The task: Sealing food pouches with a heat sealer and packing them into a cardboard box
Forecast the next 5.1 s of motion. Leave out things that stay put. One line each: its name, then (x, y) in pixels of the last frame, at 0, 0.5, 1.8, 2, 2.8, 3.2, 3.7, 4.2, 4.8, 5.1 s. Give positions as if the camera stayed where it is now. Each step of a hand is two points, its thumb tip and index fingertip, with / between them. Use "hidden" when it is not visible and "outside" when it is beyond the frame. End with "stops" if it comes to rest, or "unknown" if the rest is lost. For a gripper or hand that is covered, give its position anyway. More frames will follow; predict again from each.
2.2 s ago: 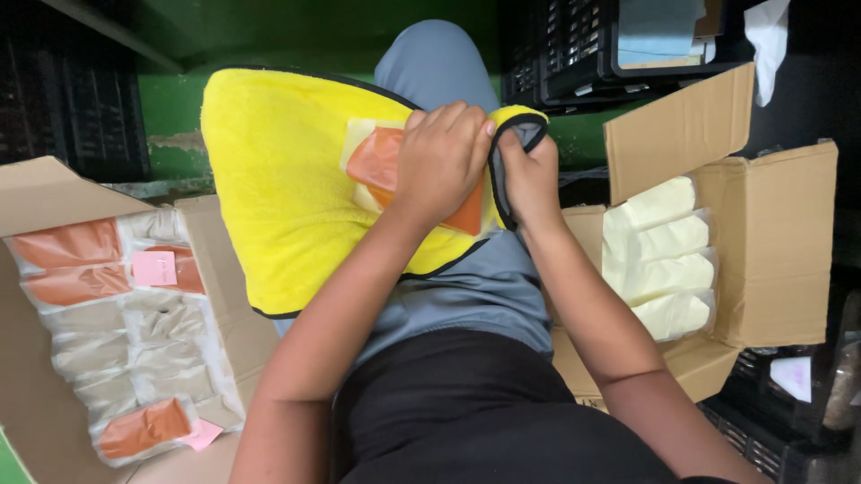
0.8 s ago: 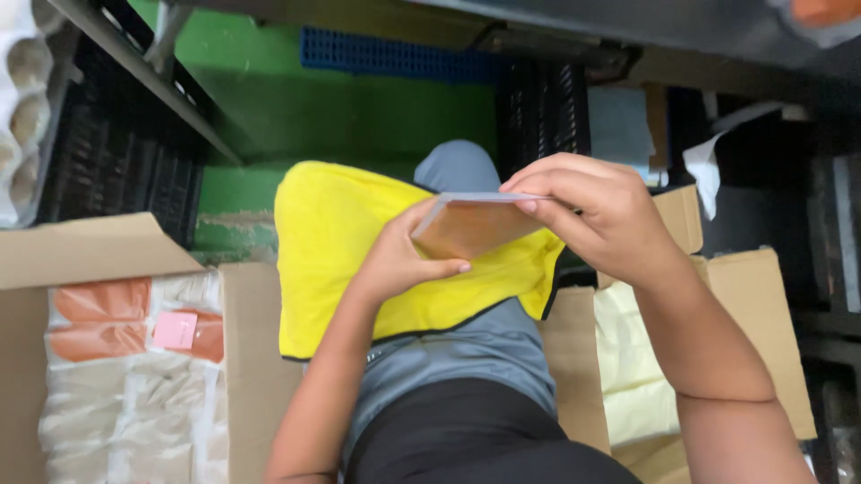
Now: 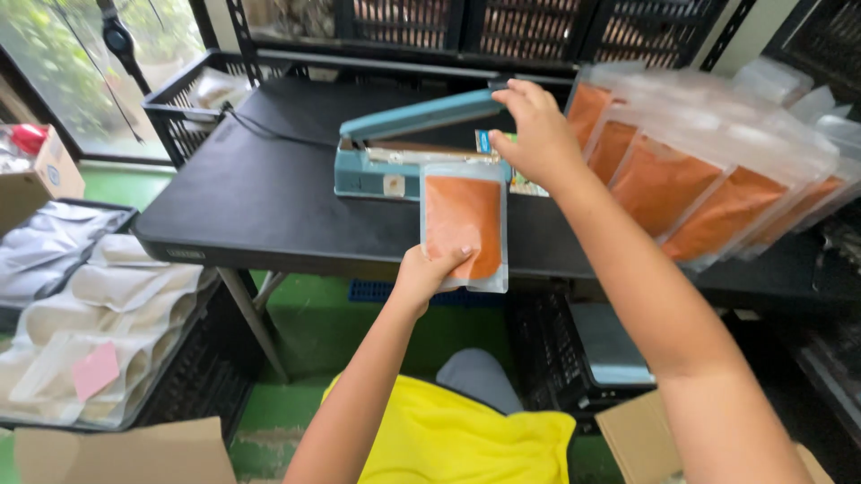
clear pouch of orange powder: (464, 226) (441, 193) (433, 195) (433, 195) (435, 196) (436, 198) (435, 200) (432, 193) (542, 212) (620, 201)
teal heat sealer lever: (424, 114) (421, 118) (433, 139) (432, 137) (431, 139) (431, 139) (426, 139) (429, 123) stops
left hand: (469, 251)/(459, 254) (449, 203)/(430, 212) (434, 203)/(413, 203) (434, 203)/(413, 204) (430, 195)/(413, 201) (431, 197)/(415, 202) (438, 200)/(418, 203) (428, 206)/(407, 203) (542, 251)/(514, 208) (581, 258)/(564, 216)
right hand: (491, 137)/(494, 96) (493, 134)/(490, 82) (493, 185)/(496, 123) (497, 182)/(496, 123) (509, 170)/(496, 127) (510, 172)/(498, 128) (507, 176)/(499, 129) (503, 147)/(496, 96) (573, 158)/(566, 157) (653, 160)/(646, 158)

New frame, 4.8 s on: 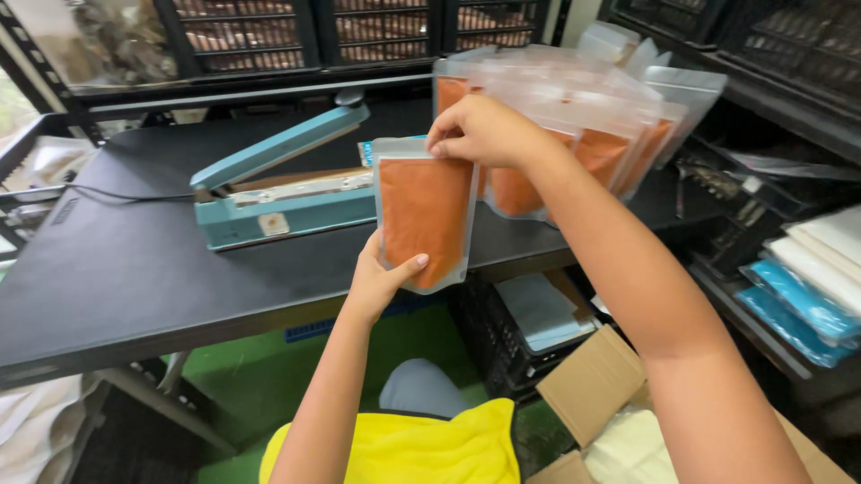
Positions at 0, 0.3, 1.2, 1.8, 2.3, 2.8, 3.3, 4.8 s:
clear pouch of orange powder: (425, 212) (496, 183) (518, 162) (518, 162) (518, 162) hidden hidden hidden
left hand: (434, 251)/(401, 215) (477, 246)/(451, 209) (541, 252)/(529, 201) (498, 245)/(486, 198) (297, 292)/(272, 252) (60, 451)/(64, 458) outside outside
right hand: (436, 154)/(431, 154) (512, 138)/(507, 137) (581, 138)/(585, 111) (521, 149)/(519, 122) (311, 257)/(294, 236) (107, 417)/(80, 406) outside outside

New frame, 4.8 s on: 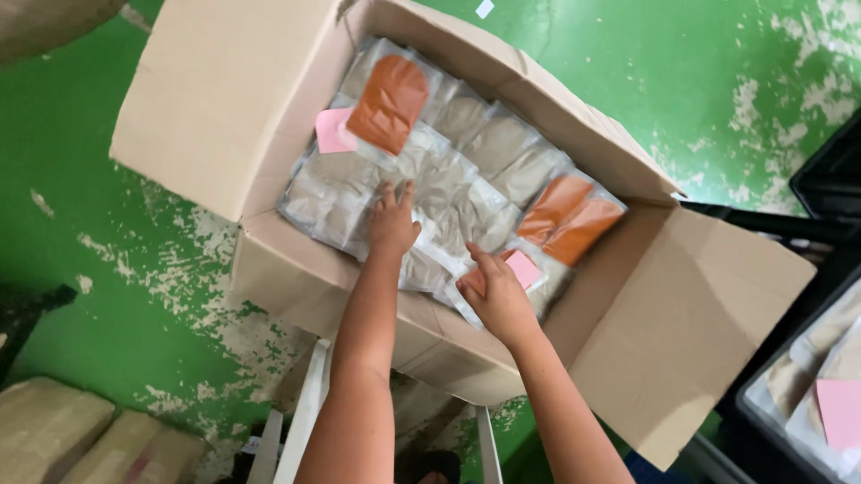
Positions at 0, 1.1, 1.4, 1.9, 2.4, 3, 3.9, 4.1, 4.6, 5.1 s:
clear pouch of orange powder: (389, 102) (388, 112) (398, 147) (511, 259) outside outside outside outside outside outside
left hand: (419, 227)/(411, 186) (405, 185)/(399, 175) (426, 210)/(424, 205) (488, 259)/(495, 260) (626, 440)/(639, 452) outside outside outside outside outside
right hand: (458, 287)/(465, 246) (451, 302)/(463, 255) (463, 332)/(483, 288) (496, 353)/(527, 314) (593, 477)/(663, 457) outside outside outside outside outside

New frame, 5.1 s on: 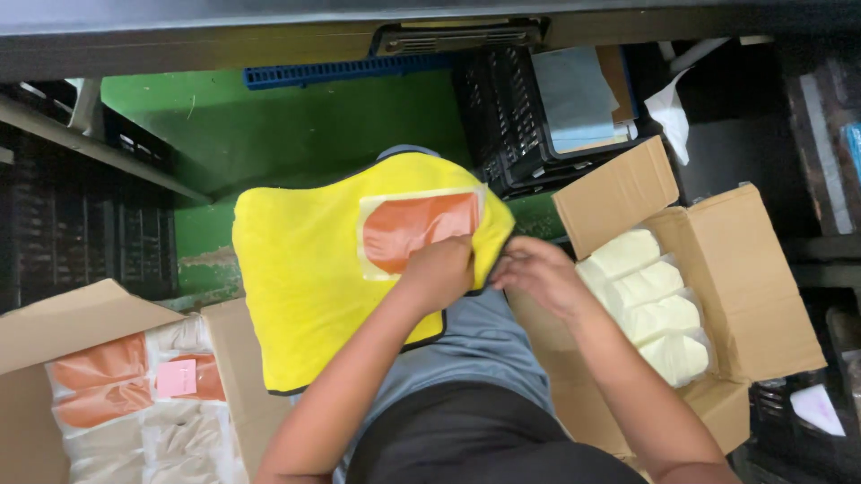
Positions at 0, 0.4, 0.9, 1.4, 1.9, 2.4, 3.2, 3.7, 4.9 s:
clear pouch of orange powder: (421, 231) (423, 237) (418, 240) (414, 255) (416, 258) (409, 257) (411, 256) (412, 258) (400, 232)
yellow cloth with black trim: (357, 269) (352, 276) (341, 273) (347, 268) (341, 271) (337, 274) (338, 281) (331, 289) (328, 291)
left hand: (473, 260)/(467, 262) (472, 271)/(464, 271) (461, 275)/(459, 280) (478, 282)/(464, 283) (474, 217)/(464, 228) (464, 214)/(450, 227) (467, 210)/(451, 223) (472, 220)/(455, 227) (432, 178)/(421, 197)
right hand: (516, 264)/(504, 243) (481, 264)/(487, 254) (478, 253)/(473, 256) (491, 234)/(480, 222) (488, 241)/(477, 233) (483, 233)/(483, 212) (461, 271)/(453, 241) (467, 308)/(443, 272) (470, 271)/(478, 253)

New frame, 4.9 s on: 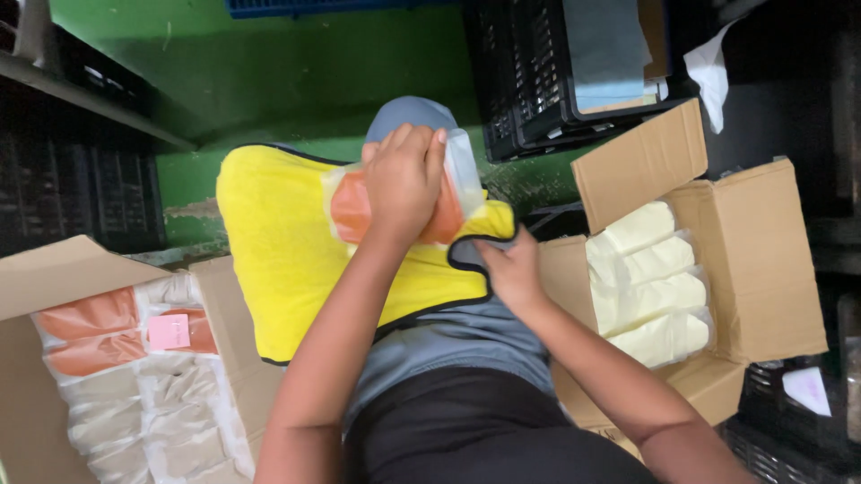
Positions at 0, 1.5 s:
clear pouch of orange powder: (404, 196) outside
yellow cloth with black trim: (323, 253) (380, 290)
left hand: (442, 136)/(429, 157) outside

